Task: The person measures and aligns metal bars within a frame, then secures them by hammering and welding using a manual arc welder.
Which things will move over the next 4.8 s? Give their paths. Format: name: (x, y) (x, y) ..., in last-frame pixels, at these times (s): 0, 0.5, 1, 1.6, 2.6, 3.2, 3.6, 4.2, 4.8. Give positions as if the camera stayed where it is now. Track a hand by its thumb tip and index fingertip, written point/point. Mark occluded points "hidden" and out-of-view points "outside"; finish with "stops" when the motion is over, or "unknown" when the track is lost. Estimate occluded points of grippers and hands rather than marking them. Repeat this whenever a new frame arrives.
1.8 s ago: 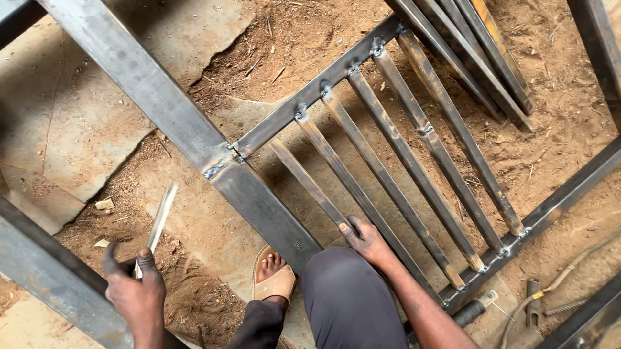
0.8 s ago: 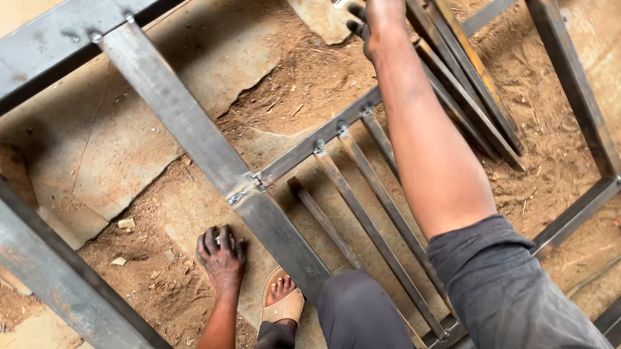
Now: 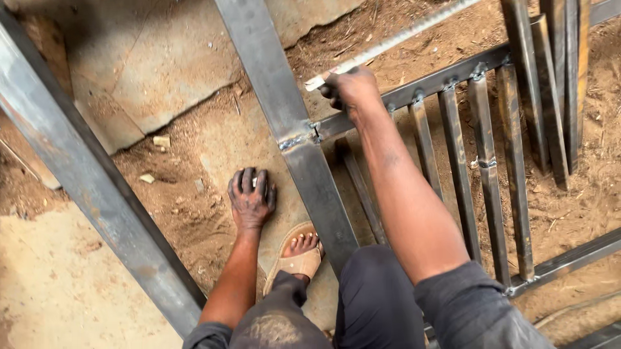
long white measuring tape strip: (398, 39) (376, 47) (370, 46) (362, 47) outside (384, 49) (391, 55) (407, 51) (413, 52)
right hand: (322, 74)/(324, 75) (318, 79)/(321, 81) (307, 79)/(310, 81) (305, 80)/(307, 80) (312, 18)/(314, 17) (310, 87)/(307, 88) (313, 93)/(311, 97) (311, 99)/(316, 97) (311, 98)/(320, 98)

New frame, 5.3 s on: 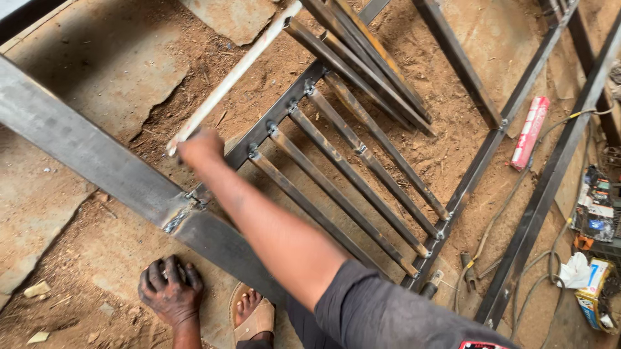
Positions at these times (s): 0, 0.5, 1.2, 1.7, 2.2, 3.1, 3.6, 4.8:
small white and blue tape measure: hidden hidden (217, 276) (153, 337) outside (102, 338) (105, 335) (107, 343)
rusty square metal bar: hidden (303, 248) (303, 248) (303, 248) (302, 244) (298, 236) stops
left hand: (186, 264)/(172, 259) (189, 266)/(171, 258) (233, 282)/(192, 252) (159, 318)/(157, 313) (118, 347)/(114, 343) (110, 329)/(108, 322) (111, 330)/(110, 318) (114, 336)/(112, 326)

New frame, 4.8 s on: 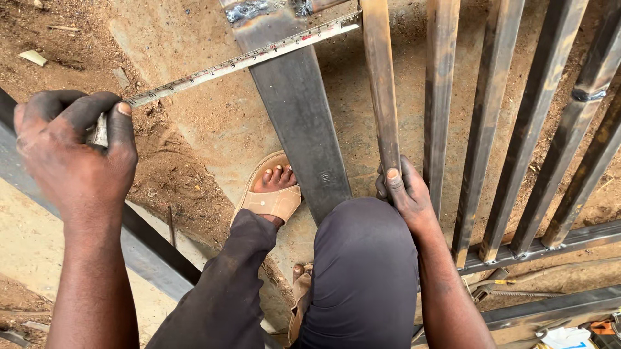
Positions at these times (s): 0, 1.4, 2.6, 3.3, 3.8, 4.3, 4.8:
small white and blue tape measure: (98, 131) (135, 113) (157, 104) (159, 105) (157, 103) (118, 118) (86, 133)
left hand: (110, 127)/(111, 113) (142, 114)/(142, 100) (161, 100)/(165, 84) (164, 100)/(168, 82) (163, 99)/(166, 82) (128, 110)/(130, 97) (101, 130)/(100, 116)

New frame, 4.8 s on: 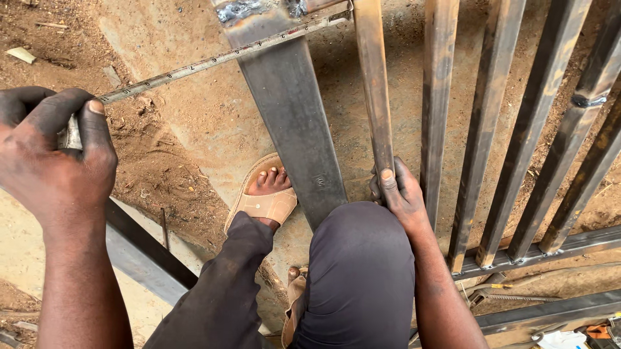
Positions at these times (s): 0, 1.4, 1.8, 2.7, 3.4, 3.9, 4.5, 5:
small white and blue tape measure: (71, 133) (88, 123) (169, 118) stops
rusty square metal bar: (383, 155) (383, 155) (382, 156) (382, 156) (383, 157) (387, 159) (394, 178) (357, 142)
left hand: (87, 130)/(86, 116) (109, 105)/(51, 78) (190, 98)/(135, 49) outside/(366, 8) outside/(369, 16) (369, 59)/(380, 61) (355, 56)/(370, 68) (339, 31)/(355, 45)
right hand: (383, 168)/(374, 171) (384, 169)/(376, 173) (383, 171)/(375, 174) (382, 170)/(376, 173) (383, 170)/(376, 177) (382, 168)/(377, 169) (423, 221)/(426, 199) (417, 306)/(423, 314)

